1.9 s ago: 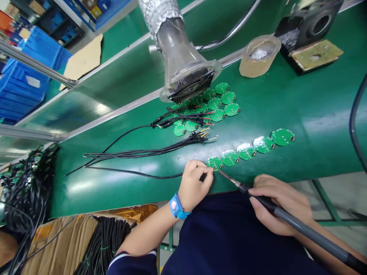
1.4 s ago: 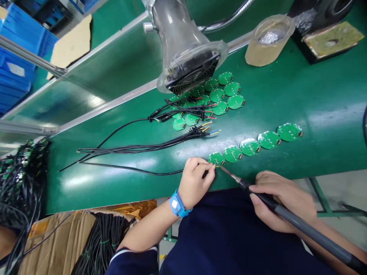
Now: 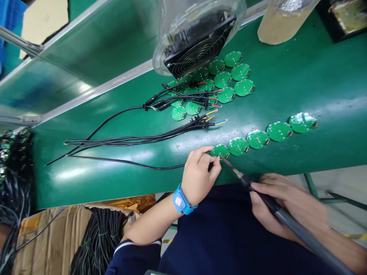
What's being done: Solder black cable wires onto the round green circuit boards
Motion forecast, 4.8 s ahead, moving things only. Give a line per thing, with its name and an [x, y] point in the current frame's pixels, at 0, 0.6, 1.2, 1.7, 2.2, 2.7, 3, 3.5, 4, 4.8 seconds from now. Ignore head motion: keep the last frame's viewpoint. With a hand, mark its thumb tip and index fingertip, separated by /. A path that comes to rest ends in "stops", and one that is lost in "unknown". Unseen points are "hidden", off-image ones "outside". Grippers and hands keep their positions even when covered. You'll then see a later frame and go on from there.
soldering iron: [279, 212] [288, 193] [289, 193] [330, 169] [339, 183] [349, 209] [330, 214] [318, 208] [343, 212] [318, 207]
left hand: [217, 160]/[216, 161] [217, 157]/[218, 156] [218, 156]/[218, 158] [216, 157]/[217, 158] [217, 123]/[218, 118] [234, 143]/[235, 144] [236, 156]/[232, 160] [234, 156]/[232, 159] [235, 156]/[232, 160] [232, 155]/[231, 157]
right hand: [254, 193]/[252, 190] [257, 178]/[256, 173] [260, 179]/[259, 173] [297, 163]/[306, 155] [296, 168]/[310, 162] [303, 189]/[319, 185] [292, 193]/[297, 189] [285, 187]/[288, 182] [299, 192]/[304, 184] [283, 186]/[286, 180]

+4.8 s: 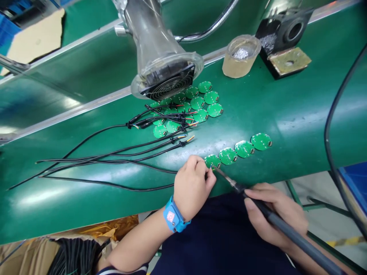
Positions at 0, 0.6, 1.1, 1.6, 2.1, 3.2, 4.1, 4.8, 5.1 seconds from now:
soldering iron: [272, 218] [270, 209] [269, 208] [271, 204] [303, 204] [308, 217] [291, 224] [305, 222] [290, 219]
long black cable: [123, 161] [125, 161] [125, 161] [126, 162] [128, 161] [132, 159] stops
long black cable: [120, 160] [120, 160] [120, 160] [120, 160] [120, 160] [149, 156] [149, 156] [152, 155] [152, 156]
left hand: [208, 170]/[207, 173] [207, 169]/[207, 172] [207, 168]/[206, 169] [207, 168]/[205, 170] [207, 159]/[198, 155] [227, 169]/[227, 167] stops
right hand: [248, 199]/[248, 193] [246, 192]/[244, 185] [247, 193]/[246, 187] [250, 193]/[249, 187] [273, 190]/[275, 185] [277, 201]/[280, 194] [264, 201]/[266, 198] [275, 203]/[279, 195] [260, 198]/[264, 191]

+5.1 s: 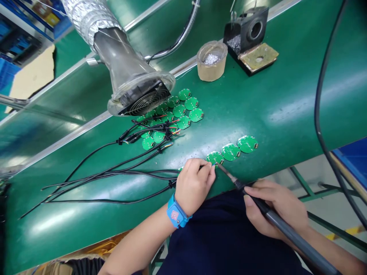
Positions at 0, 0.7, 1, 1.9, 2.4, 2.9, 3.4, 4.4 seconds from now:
soldering iron: [272, 215] [276, 206] [270, 207] [286, 189] [311, 192] [315, 199] [317, 198] [256, 175]
long black cable: [115, 172] [115, 172] [115, 172] [107, 172] [100, 175] [105, 176] [111, 174] [131, 171]
left hand: [213, 169]/[213, 167] [210, 166]/[212, 168] [210, 164]/[212, 166] [166, 151]/[165, 146] [192, 147]/[189, 151] [211, 144]/[201, 149] [208, 137]/[207, 146] [207, 156]/[211, 152]
right hand: [246, 197]/[246, 190] [253, 190]/[252, 185] [246, 190]/[245, 184] [267, 182]/[270, 178] [284, 180]/[285, 176] [289, 184]/[290, 179] [288, 181]/[289, 177] [226, 152]/[223, 146]

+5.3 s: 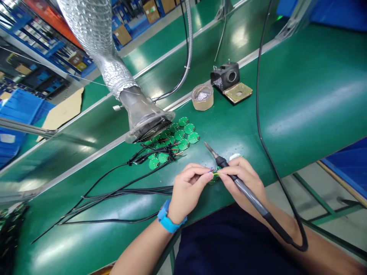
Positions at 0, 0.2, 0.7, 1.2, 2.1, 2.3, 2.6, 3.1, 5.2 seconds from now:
soldering iron: [248, 192] [274, 193] [299, 208] [292, 209] [283, 211] [279, 213] [279, 211] [284, 203] [323, 201]
long black cable: [146, 189] [147, 189] [154, 188] stops
long black cable: [127, 184] [127, 184] [127, 184] [127, 184] [127, 184] [127, 184] [127, 184] [127, 184] [151, 186]
left hand: [211, 174]/[212, 176] [221, 177]/[222, 179] [223, 175]/[222, 179] [224, 175]/[223, 180] [223, 175]/[222, 179] [222, 174]/[220, 179] [221, 173]/[220, 179] [220, 173]/[219, 180] [216, 167]/[219, 165]
right hand: [222, 175]/[219, 173] [247, 178]/[245, 168] [268, 194]/[268, 189] [266, 197]/[264, 191] [259, 197]/[259, 191] [258, 196]/[256, 192] [259, 197]/[258, 192] [260, 191]/[258, 186] [302, 190]/[306, 191]

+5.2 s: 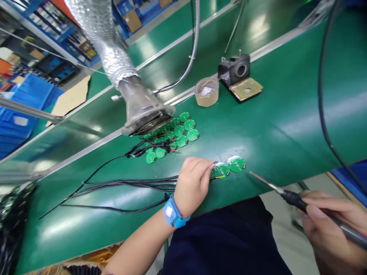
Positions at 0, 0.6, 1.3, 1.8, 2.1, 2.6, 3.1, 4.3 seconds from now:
soldering iron: [327, 219] [320, 220] [330, 224] [332, 225] [320, 221] [334, 222] [327, 221] [309, 212]
long black cable: [146, 180] [161, 175] stops
left hand: [212, 169]/[216, 166] [237, 171]/[236, 176] [238, 171]/[236, 176] [237, 171]/[236, 173] [237, 170]/[236, 174] [237, 170]/[237, 175] [234, 169]/[234, 172] [233, 167]/[233, 172]
right hand: [304, 203]/[308, 205] [283, 202]/[286, 195] [292, 204]/[297, 196] [294, 205]/[300, 197] [284, 201]/[288, 195] [299, 201]/[302, 196] [291, 202]/[293, 194] [276, 194]/[279, 187]

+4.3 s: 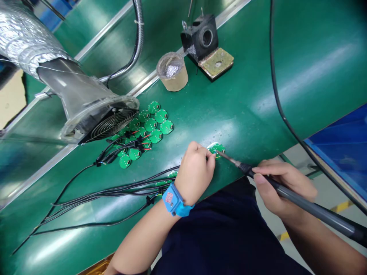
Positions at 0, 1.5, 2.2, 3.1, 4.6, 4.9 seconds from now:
soldering iron: [284, 192] [235, 165] [230, 183] [226, 200] [191, 192] [189, 192]
round green circuit board: [162, 187] [162, 195] [140, 202] stops
round green circuit board: [173, 177] [175, 185] [161, 190] stops
round green circuit board: hidden [190, 172] [181, 177] stops
round green circuit board: hidden [202, 163] [193, 175] [193, 175] hidden hidden
round green circuit board: [216, 150] [213, 154] [209, 165] [199, 176] [196, 173] [196, 173]
long black cable: [97, 224] [64, 246] [40, 265] stops
long black cable: [112, 194] [66, 225] [102, 274] stops
long black cable: [120, 192] [83, 215] [124, 266] stops
long black cable: [129, 188] [97, 209] [135, 264] stops
long black cable: [132, 184] [111, 203] [149, 256] stops
bunch of short black cables with red leads: [123, 147] [123, 147] [123, 147] [145, 160] [143, 162] [143, 162]
left hand: [212, 156]/[212, 161] [154, 204]/[150, 196] [118, 200]/[118, 186] [144, 169]/[139, 155] [148, 195]/[148, 196] [148, 194]/[149, 195]
right hand: [254, 178]/[256, 171] [214, 167]/[216, 160] [211, 179]/[209, 172] [207, 188]/[199, 186] [173, 194]/[171, 189] [172, 193]/[171, 188]

